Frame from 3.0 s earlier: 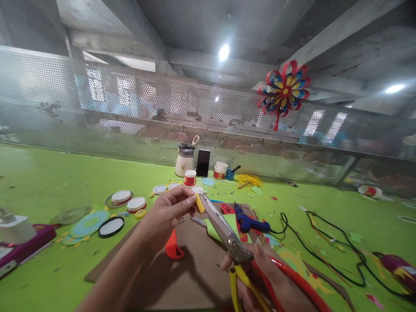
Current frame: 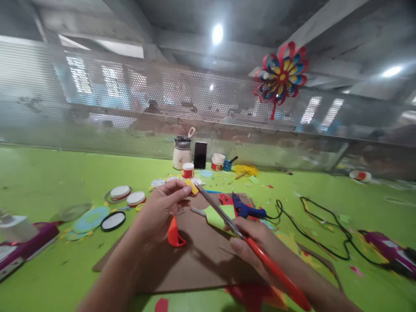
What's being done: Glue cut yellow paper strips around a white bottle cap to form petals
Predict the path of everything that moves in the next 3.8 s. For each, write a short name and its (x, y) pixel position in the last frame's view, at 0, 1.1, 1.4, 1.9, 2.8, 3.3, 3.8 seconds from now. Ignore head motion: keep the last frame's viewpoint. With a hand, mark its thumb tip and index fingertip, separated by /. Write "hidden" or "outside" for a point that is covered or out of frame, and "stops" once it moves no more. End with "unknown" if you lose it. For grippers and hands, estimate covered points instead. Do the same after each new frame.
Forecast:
large scissors with red and yellow handles: (242, 236) (239, 244) (238, 244) (239, 245) stops
right hand: (229, 243)/(230, 244) (229, 256)/(225, 247) (228, 255)/(223, 243) (229, 256)/(225, 249) (229, 254)/(226, 246) (227, 255)/(223, 245) (228, 261)/(228, 253)

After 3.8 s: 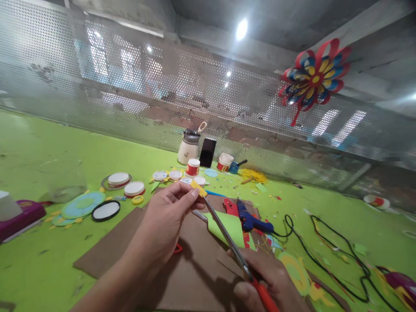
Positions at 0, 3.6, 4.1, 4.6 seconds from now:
left hand: (203, 190)/(200, 195) (204, 197)/(197, 205) (200, 192)/(195, 198) (201, 190)/(196, 196)
right hand: (234, 290)/(231, 274) (256, 289)/(232, 282) (248, 302)/(231, 282) unknown

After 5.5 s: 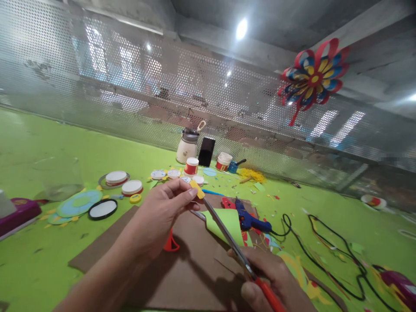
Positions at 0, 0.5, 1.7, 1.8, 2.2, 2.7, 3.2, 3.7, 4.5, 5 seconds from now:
large scissors with red and yellow handles: (250, 271) (248, 272) (247, 272) (247, 272) (248, 273) (246, 272) (250, 274) (250, 275) (255, 278) (256, 279)
right hand: (241, 284)/(232, 271) (237, 286)/(232, 269) (233, 285)/(227, 255) (232, 284)/(227, 255) (233, 285)/(226, 257) (237, 291)/(226, 265) (242, 291)/(228, 275) (244, 298)/(229, 275) (245, 302)/(241, 292) (247, 310)/(241, 296)

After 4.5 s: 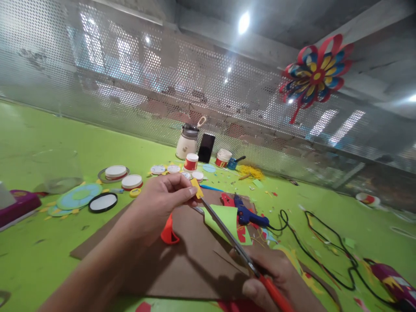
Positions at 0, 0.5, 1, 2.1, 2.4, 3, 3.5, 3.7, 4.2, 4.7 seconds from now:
large scissors with red and yellow handles: (252, 268) (254, 269) (247, 256) (249, 262) (249, 262) (249, 263) (249, 264) (249, 264) (250, 261) (251, 264)
right hand: (242, 289)/(239, 281) (245, 297)/(238, 285) (249, 276)/(232, 245) (243, 285)/(235, 272) (241, 284)/(232, 271) (241, 281)/(235, 275) (236, 283)/(235, 269) (238, 283)/(240, 276) (246, 281)/(231, 255) (246, 288)/(230, 253)

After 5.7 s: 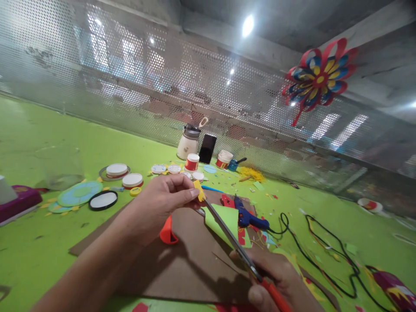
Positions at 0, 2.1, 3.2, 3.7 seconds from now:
right hand: (247, 295)/(230, 262) (249, 297)/(227, 271) (249, 298)/(237, 281) (249, 297)/(238, 286)

